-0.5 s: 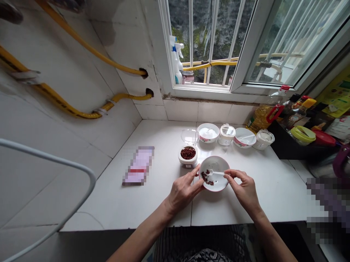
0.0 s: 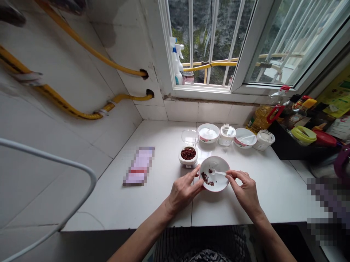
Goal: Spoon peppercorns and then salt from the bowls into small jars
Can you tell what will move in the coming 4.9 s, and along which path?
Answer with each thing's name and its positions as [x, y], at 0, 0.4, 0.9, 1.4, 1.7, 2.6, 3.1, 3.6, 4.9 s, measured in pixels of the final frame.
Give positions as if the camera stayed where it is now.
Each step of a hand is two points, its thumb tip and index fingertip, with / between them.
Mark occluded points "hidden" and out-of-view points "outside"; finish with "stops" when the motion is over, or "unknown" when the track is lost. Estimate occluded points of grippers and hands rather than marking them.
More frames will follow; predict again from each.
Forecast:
small white plastic spoon: [218, 172] [217, 174] [208, 153] [199, 149] [216, 167] [216, 175] [211, 173] [215, 172] [218, 171]
right hand: [228, 175]/[225, 175] [227, 175]/[226, 175] [218, 155]/[216, 155] [211, 154]/[202, 154] [228, 169]/[224, 169] [226, 176]/[224, 176] [220, 175]/[218, 174] [226, 175]/[225, 174] [228, 170]/[226, 171]

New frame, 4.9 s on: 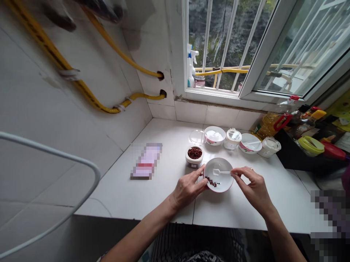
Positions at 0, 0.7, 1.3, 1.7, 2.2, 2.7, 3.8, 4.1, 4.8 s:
small white plastic spoon: [223, 172] [218, 176] [218, 159] [204, 149] [218, 167] [217, 179] [213, 148] [205, 149] [217, 166]
right hand: [232, 173]/[230, 173] [229, 178]/[227, 178] [228, 163]/[227, 162] [213, 153]/[205, 153] [230, 167]/[227, 167] [227, 178]/[224, 179] [222, 150]/[221, 149] [214, 150]/[208, 152] [226, 163]/[222, 165]

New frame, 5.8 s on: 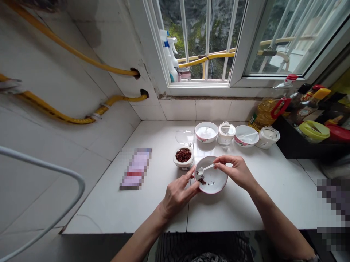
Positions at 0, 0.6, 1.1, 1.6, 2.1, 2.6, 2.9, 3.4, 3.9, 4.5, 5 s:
small white plastic spoon: [207, 168] [205, 175] [207, 166] [207, 161] [189, 153] [218, 174] [215, 180] [212, 175] [211, 168] [189, 151] [211, 173]
right hand: [214, 164]/[213, 166] [213, 171]/[208, 173] [216, 162]/[215, 163] [216, 158]/[216, 156] [200, 153]/[193, 156] [227, 172]/[222, 174] [223, 178]/[219, 180] [222, 175]/[219, 175] [222, 167]/[220, 167] [202, 154]/[193, 156] [222, 172]/[218, 173]

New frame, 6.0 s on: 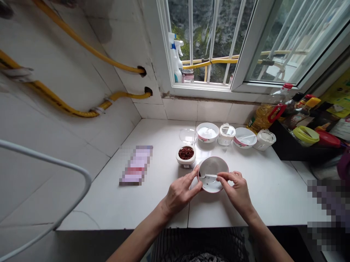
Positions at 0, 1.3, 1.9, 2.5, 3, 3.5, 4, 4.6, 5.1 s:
small white plastic spoon: [210, 176] [217, 169] [195, 149] [221, 167] [215, 175] [221, 174] [211, 174] [223, 178] [211, 175]
right hand: [219, 177]/[216, 177] [228, 173]/[227, 171] [206, 153]/[198, 155] [231, 167]/[226, 170] [226, 176]/[219, 179] [232, 176]/[225, 178] [220, 173]/[215, 173] [233, 177]/[226, 179] [220, 176]/[215, 175]

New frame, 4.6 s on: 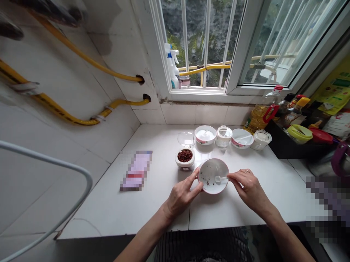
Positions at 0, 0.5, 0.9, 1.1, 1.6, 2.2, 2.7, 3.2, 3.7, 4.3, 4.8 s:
white peppercorn bowl with red pattern: [214, 176] [213, 177] [212, 174] [210, 170] stops
small white plastic spoon: [221, 178] [210, 177] [210, 170] [214, 166] [193, 151] [211, 159] [213, 168] [207, 174] stops
small peppercorn jar with clear flip lid: [185, 159] [185, 159] [185, 159] [185, 159] [185, 159] [185, 159] [185, 159] [185, 159] [186, 159] [185, 155] [180, 144]
left hand: [197, 185]/[201, 185] [197, 186]/[202, 185] [200, 184]/[200, 182] [201, 181]/[199, 178] [201, 181]/[201, 177] [200, 182]/[199, 174] [179, 164]/[176, 157] [178, 133]/[182, 127] [185, 155]/[186, 147] [193, 163]/[172, 143] [188, 151]/[172, 135]
right hand: [230, 177]/[224, 179] [218, 177]/[213, 175] [219, 172]/[216, 170] [224, 169]/[222, 167] [202, 153]/[195, 154] [219, 158]/[216, 159] [217, 162]/[219, 168] [223, 154]/[222, 161] [222, 155]/[220, 160] [221, 153]/[220, 161] [223, 150]/[218, 160]

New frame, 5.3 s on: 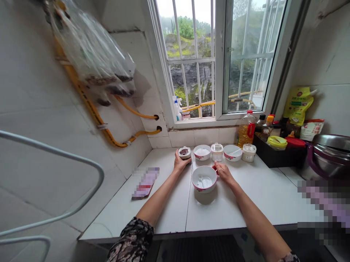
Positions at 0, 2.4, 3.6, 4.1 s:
white peppercorn bowl with red pattern: [204, 179] [170, 158] stops
left hand: [191, 159]/[178, 149] [168, 157]/[167, 158] [193, 176]/[190, 173] [190, 172]/[190, 174]
right hand: [213, 160]/[212, 171] [213, 160]/[214, 170] [201, 152]/[201, 154] [206, 160]/[203, 161]

